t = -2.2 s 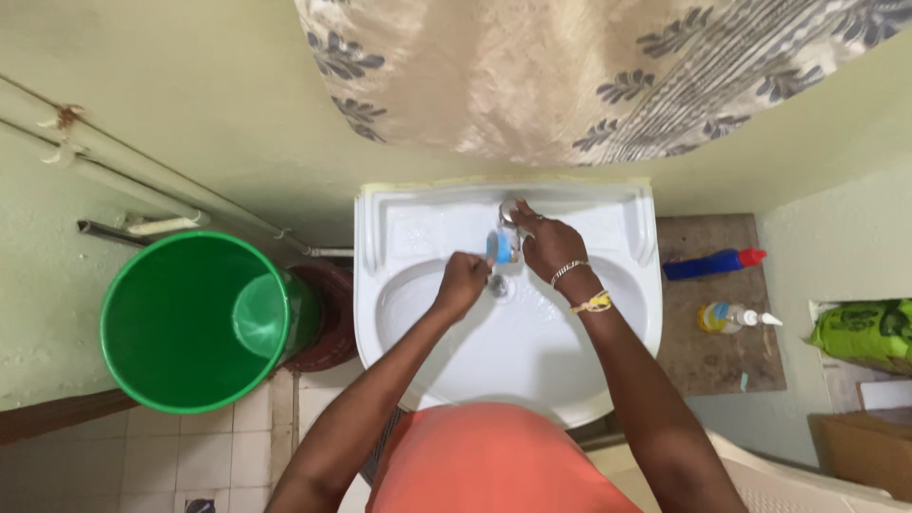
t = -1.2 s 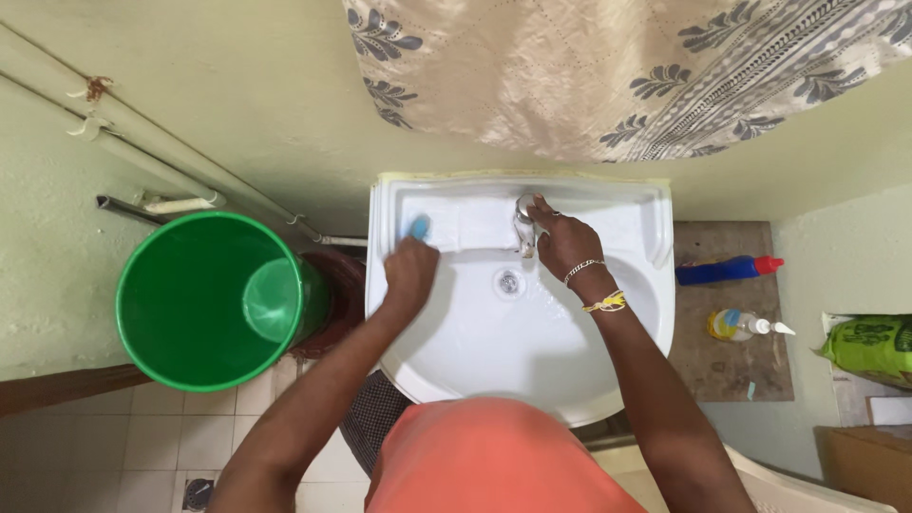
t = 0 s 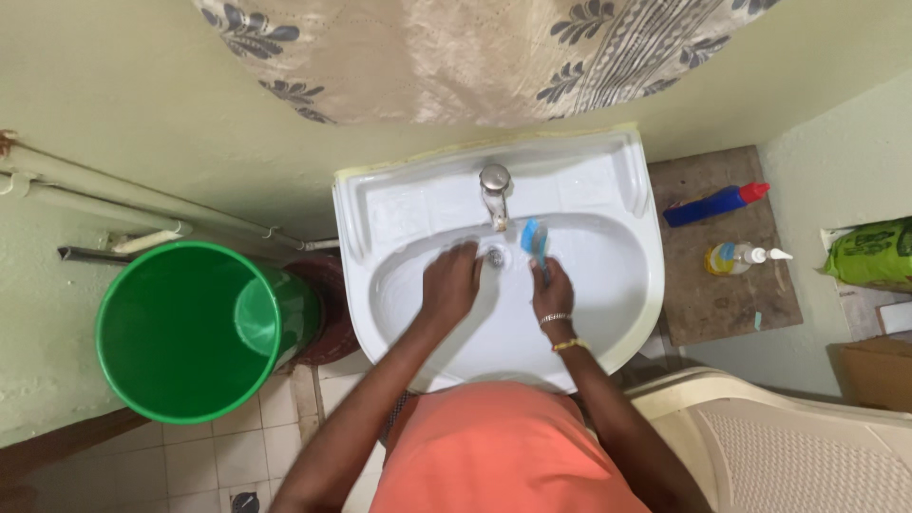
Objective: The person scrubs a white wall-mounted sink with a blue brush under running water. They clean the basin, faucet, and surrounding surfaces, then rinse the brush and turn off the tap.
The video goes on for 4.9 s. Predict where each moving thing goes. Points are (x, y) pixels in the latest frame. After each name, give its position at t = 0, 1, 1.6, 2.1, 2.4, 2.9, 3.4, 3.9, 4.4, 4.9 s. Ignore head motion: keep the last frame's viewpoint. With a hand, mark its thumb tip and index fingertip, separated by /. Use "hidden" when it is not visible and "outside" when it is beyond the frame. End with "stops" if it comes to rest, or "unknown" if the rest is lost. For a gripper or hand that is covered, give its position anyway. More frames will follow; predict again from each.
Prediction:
blue scrub brush: (536, 244) (487, 242) (502, 236) (489, 239) (486, 239) (503, 234) (511, 232) (521, 230) (507, 231) (492, 235)
left hand: (481, 263)/(477, 256) (478, 203)/(514, 180) (485, 199)/(513, 180) (477, 200)/(510, 177) (480, 200)/(511, 178) (482, 213)/(510, 175) (482, 199)/(506, 178) (481, 200)/(508, 177) (484, 205)/(503, 175) (481, 222)/(503, 175)
right hand: (530, 265)/(529, 269) (482, 254)/(487, 260) (500, 244)/(497, 251) (479, 248)/(477, 251) (494, 245)/(499, 253) (503, 234)/(493, 234) (501, 235)/(504, 242) stops

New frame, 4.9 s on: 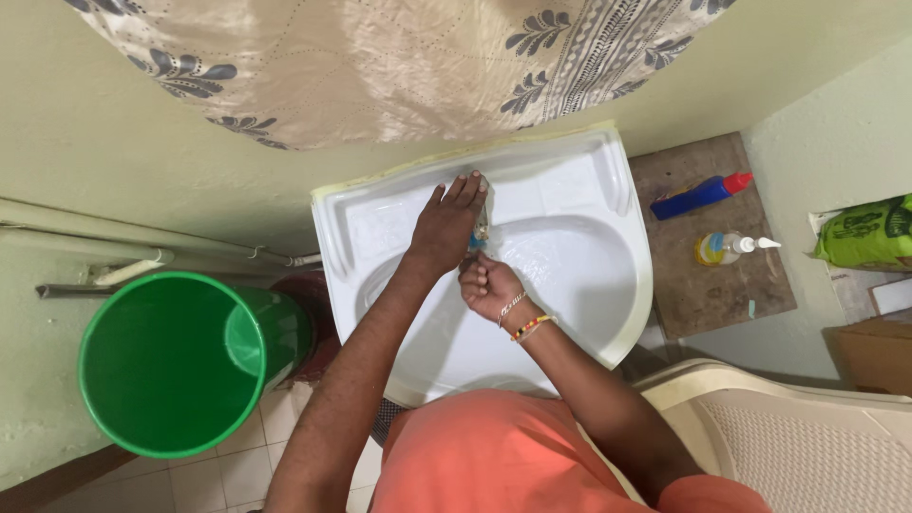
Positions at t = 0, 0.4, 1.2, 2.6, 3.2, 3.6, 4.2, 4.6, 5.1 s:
blue scrub brush: (476, 247) (495, 241) (506, 237) (575, 230) (520, 229) (496, 239) (480, 246) (469, 250) (476, 246)
left hand: (461, 238)/(480, 189) (461, 225)/(482, 187) (455, 221)/(481, 186) stops
right hand: (485, 249)/(488, 260) (478, 255)/(484, 257) (493, 243)/(497, 253) (555, 245)/(570, 245) (522, 241)/(532, 245) (486, 243)/(489, 254) (423, 281)/(435, 285) (468, 257)/(471, 266) (482, 247)/(484, 257)

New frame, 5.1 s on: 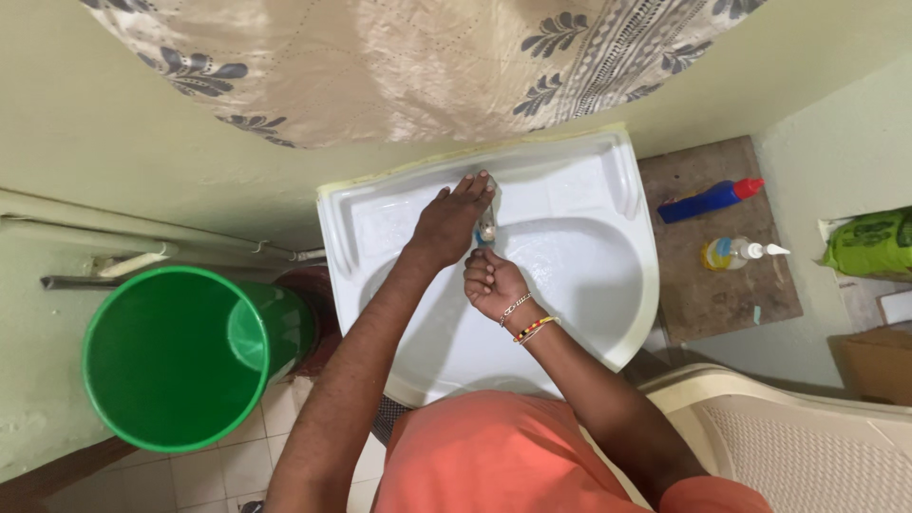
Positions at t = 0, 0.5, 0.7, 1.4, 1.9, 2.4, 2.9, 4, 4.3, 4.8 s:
blue scrub brush: (483, 245) (490, 242) (509, 245) (515, 204) (598, 161) (594, 163) (572, 197) (502, 212) (503, 202) (589, 207)
right hand: (488, 247)/(490, 256) (493, 250)/(492, 259) (510, 262)/(505, 271) (521, 216)/(530, 225) (608, 177)/(606, 170) (607, 176)/(606, 177) (575, 218)/(573, 220) (510, 224)/(524, 233) (509, 224)/(518, 233) (593, 225)/(591, 228)

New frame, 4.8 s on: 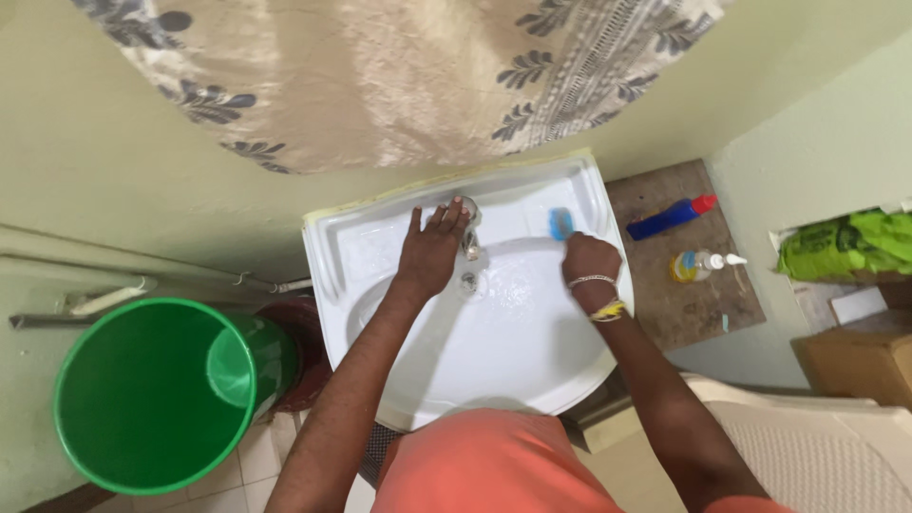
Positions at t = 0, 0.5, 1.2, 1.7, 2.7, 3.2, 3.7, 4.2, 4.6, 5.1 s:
blue scrub brush: (563, 227) (485, 225) (437, 284) (441, 228) (460, 251) (454, 256) (348, 257) (412, 258) (421, 262) (456, 292)
left hand: (441, 242)/(463, 208) (443, 241)/(465, 208) (451, 302)/(460, 306) (436, 241)/(433, 256) (453, 282)/(452, 284) (445, 281)/(446, 285) (358, 282)/(360, 284) (401, 281)/(404, 283) (408, 283)/(408, 282) (439, 298)/(451, 321)
right hand: (568, 243)/(567, 246) (491, 239)/(501, 247) (454, 327)/(460, 306) (483, 231)/(457, 216) (489, 236)/(458, 217) (489, 234)/(459, 219) (489, 239)/(457, 219) (489, 241)/(459, 217) (490, 237)/(459, 216) (471, 311)/(463, 323)

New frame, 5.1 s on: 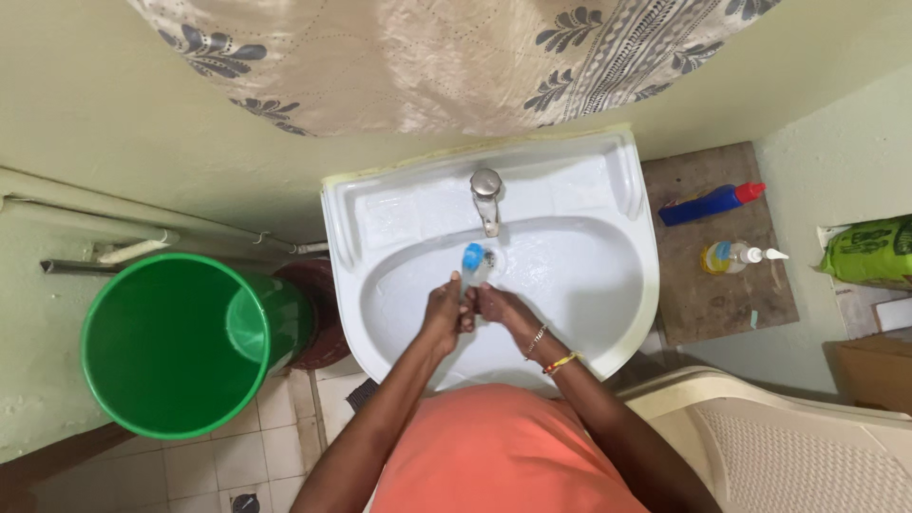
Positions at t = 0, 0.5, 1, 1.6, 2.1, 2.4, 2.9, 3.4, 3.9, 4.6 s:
blue scrub brush: (472, 266) (494, 256) (490, 254) (502, 246) (510, 240) (499, 240) (522, 238) (501, 242) (503, 244) (581, 234)
left hand: (454, 272)/(466, 296) (478, 265)/(465, 281) (498, 205)/(481, 191) (476, 213)/(479, 188) (472, 214)/(487, 186) (472, 214)/(487, 185) (464, 215)/(485, 183) (469, 216)/(486, 188) (474, 218)/(485, 186) (466, 213)/(488, 182)
right hand: (486, 287)/(478, 299) (491, 262)/(482, 266) (498, 254)/(497, 259) (451, 273)/(461, 272) (497, 254)/(495, 250) (498, 248)/(490, 251) (544, 250)/(535, 249) (502, 255)/(496, 256) (489, 247)/(484, 250) (571, 239)/(573, 244)

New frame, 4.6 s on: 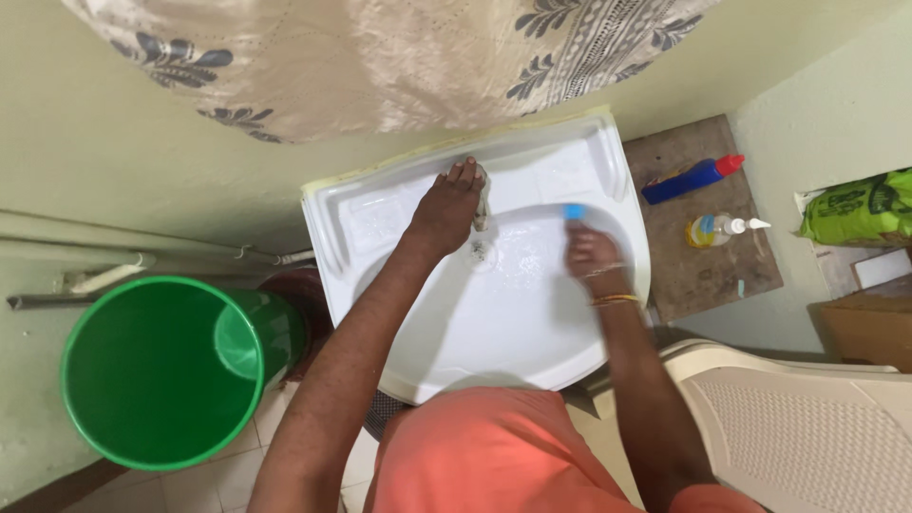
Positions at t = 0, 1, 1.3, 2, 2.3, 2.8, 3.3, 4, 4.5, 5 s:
blue scrub brush: (574, 217) (617, 227) (596, 268) (631, 266) (517, 347) (496, 352) (476, 356) (465, 338) (499, 243) (486, 259)
right hand: (565, 222)/(567, 227) (629, 240)/(632, 246) (612, 273)/(609, 274) (655, 273)/(660, 275) (546, 347)/(547, 349) (424, 347)/(426, 347) (485, 353)/(499, 352) (496, 334)/(491, 332) (520, 258)/(520, 255) (505, 263)/(507, 265)

